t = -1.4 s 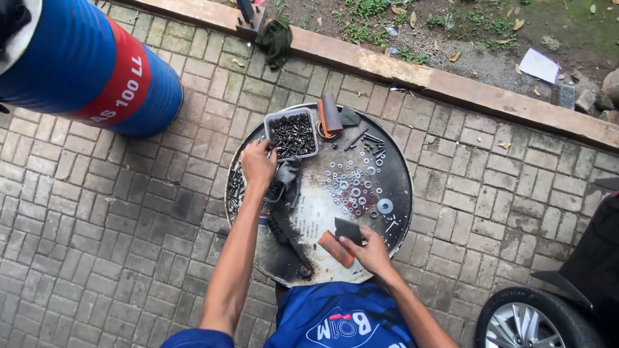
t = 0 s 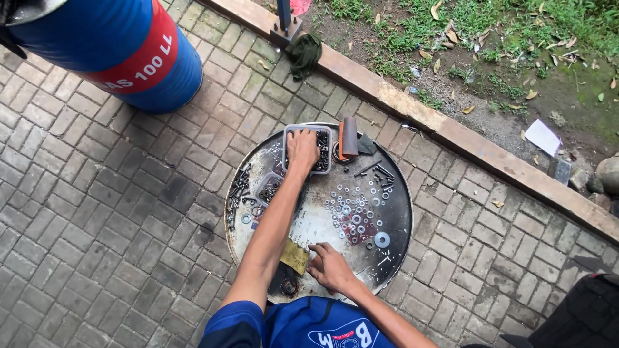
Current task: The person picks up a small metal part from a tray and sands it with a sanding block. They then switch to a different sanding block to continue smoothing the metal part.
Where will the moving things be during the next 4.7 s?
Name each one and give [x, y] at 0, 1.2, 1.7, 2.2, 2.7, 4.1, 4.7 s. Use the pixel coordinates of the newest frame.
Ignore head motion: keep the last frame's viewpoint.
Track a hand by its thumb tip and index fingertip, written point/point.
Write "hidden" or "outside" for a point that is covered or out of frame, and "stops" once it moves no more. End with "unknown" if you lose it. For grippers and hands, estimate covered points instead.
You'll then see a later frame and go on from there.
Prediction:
small dark metal bolt: hidden hidden [297, 135] [286, 198] [259, 244] [227, 244] [252, 254]
gray sandpaper with yellow backing: [294, 256] [294, 256] [294, 256] [294, 256] [276, 262] [295, 236] [255, 256]
left hand: [310, 147]/[312, 137] [328, 143]/[321, 142] [304, 136]/[303, 134] [291, 198]/[289, 192] [257, 246]/[260, 234] [220, 254]/[225, 238] [250, 263]/[252, 249]
right hand: [307, 269]/[310, 245] [307, 266]/[308, 249] [316, 262]/[323, 246] [322, 264]/[320, 252] [281, 260]/[288, 233] [305, 231]/[314, 219] [296, 241]/[308, 226]

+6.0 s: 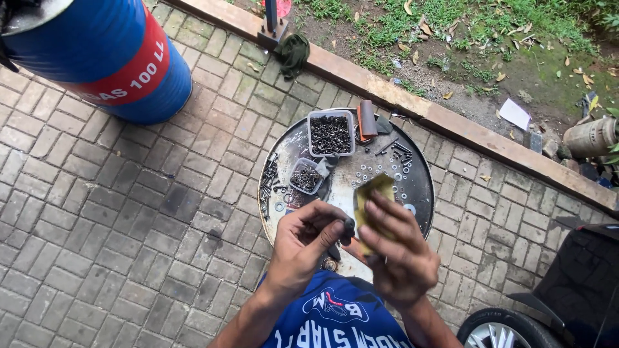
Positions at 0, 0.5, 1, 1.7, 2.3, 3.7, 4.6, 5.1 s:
small dark metal bolt: [347, 228] [347, 241] [317, 217] [286, 193] [316, 207] [313, 201] [317, 200] [348, 222]
gray sandpaper with yellow backing: [372, 205] [381, 218] [371, 218] [344, 196] [331, 176] [338, 186] [354, 193] [369, 209]
left hand: [344, 226]/[346, 222] [346, 238]/[348, 239] [346, 232]/[346, 235] [283, 198]/[282, 188] [314, 210]/[313, 200] [312, 203]/[314, 198] [315, 202]/[316, 198] [346, 220]/[348, 220]
right hand: [362, 251]/[364, 233] [363, 265]/[355, 245] [358, 265]/[348, 241] [341, 194]/[340, 190] [327, 176]/[327, 168] [329, 179]/[333, 170] [361, 189]/[364, 180] [349, 241]/[355, 219]

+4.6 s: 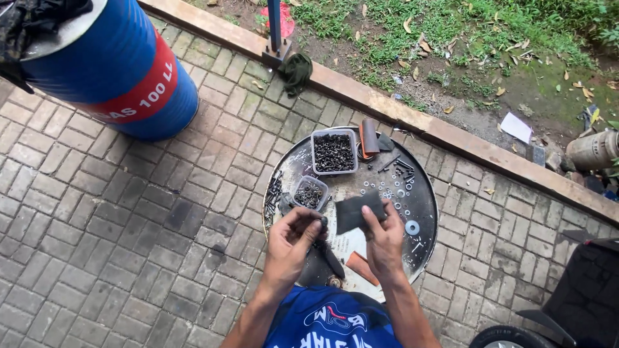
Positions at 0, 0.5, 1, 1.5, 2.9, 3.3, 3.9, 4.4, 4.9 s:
small dark metal bolt: [323, 222] [354, 245] [353, 252] [355, 253] hidden hidden hidden [357, 257] [346, 240]
gray sandpaper with yellow backing: [359, 212] [376, 233] [374, 240] [377, 241] [368, 271] [371, 266] [371, 267] [398, 229] [373, 223]
left hand: [322, 224]/[322, 220] [353, 244]/[355, 243] [352, 250]/[352, 250] [353, 250]/[353, 252] [351, 252]/[352, 252] [351, 252]/[351, 252] [350, 253]/[349, 251] [352, 255]/[353, 250] [343, 239]/[348, 236]
right hand: [366, 209]/[368, 200] [357, 265]/[362, 243] [368, 268]/[362, 251] [364, 267]/[365, 252] [380, 330]/[355, 288] [373, 302]/[357, 279] [378, 299]/[360, 276] [416, 237]/[409, 229] [371, 239]/[360, 201]

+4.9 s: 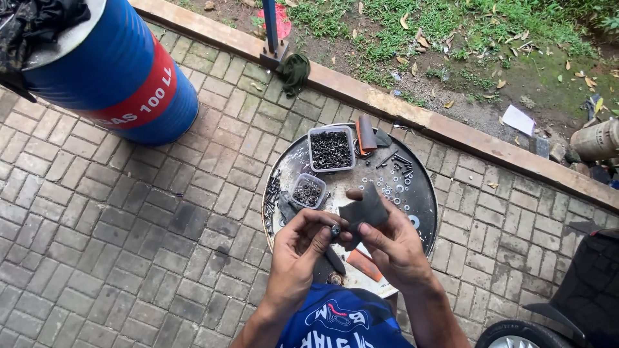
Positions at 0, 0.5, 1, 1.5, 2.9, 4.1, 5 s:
small dark metal bolt: [335, 230] [346, 233] [353, 245] [355, 258] [356, 265] [352, 266] hidden
gray sandpaper with yellow backing: [364, 214] [375, 227] [376, 246] [381, 259] [383, 256] [379, 262] [369, 277]
left hand: [331, 229]/[337, 226] [342, 234]/[342, 229] [350, 244]/[350, 240] [354, 253]/[354, 250] [353, 260]/[354, 256] stops
right hand: [360, 229]/[351, 193] [363, 242]/[367, 212] [370, 255]/[368, 241] [371, 283]/[369, 267] [376, 278]/[372, 264] [367, 287]/[365, 273] [359, 303]/[354, 290]

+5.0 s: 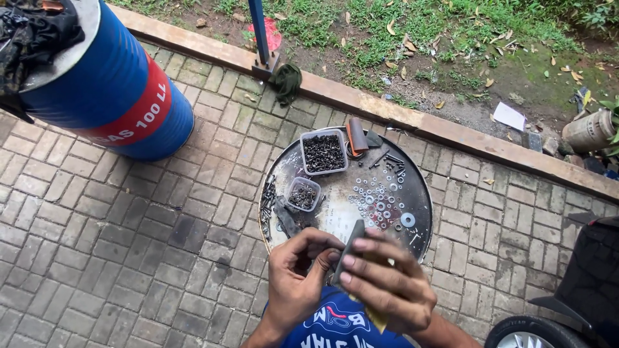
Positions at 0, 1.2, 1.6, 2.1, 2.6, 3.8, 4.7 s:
gray sandpaper with yellow backing: [356, 266] [385, 219] [352, 265] [351, 264] [352, 266] [362, 238] [351, 267]
right hand: [348, 292]/[343, 279] [377, 227]/[381, 222] [335, 289]/[340, 278] [344, 288]/[341, 278] [337, 294]/[342, 280] [348, 260]/[351, 249] [340, 294]/[342, 283]

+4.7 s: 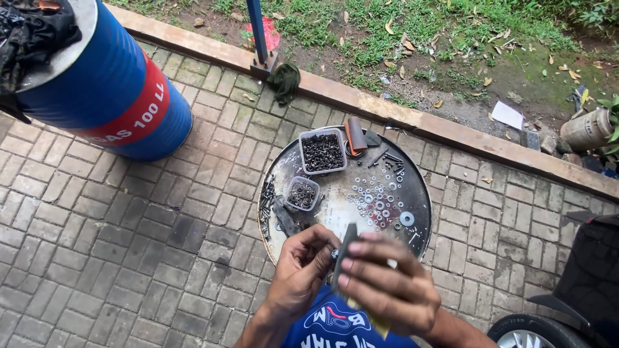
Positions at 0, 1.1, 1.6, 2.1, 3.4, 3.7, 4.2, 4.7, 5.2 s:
small dark metal bolt: [335, 254] [326, 242] [331, 230] [335, 232] [341, 228] [341, 228] [340, 230] [338, 227] [337, 226]
gray sandpaper with yellow backing: [350, 266] [368, 232] [351, 241] [350, 235] [360, 224] [361, 218] [359, 216] stops
left hand: [332, 250]/[339, 249] [325, 239]/[328, 240] [325, 230]/[334, 230] [332, 229]/[334, 231] [340, 221]/[341, 227] [341, 221]/[340, 228] [338, 223]/[339, 228] [335, 222]/[335, 224] [336, 220]/[337, 222]
right hand: [339, 293]/[341, 281] [341, 257]/[357, 240] [343, 260]/[340, 250] [340, 256]/[339, 245] [351, 241]/[350, 232] [352, 238]/[351, 229] [355, 238]/[349, 228] [350, 238]/[348, 229] [342, 241]/[345, 228]

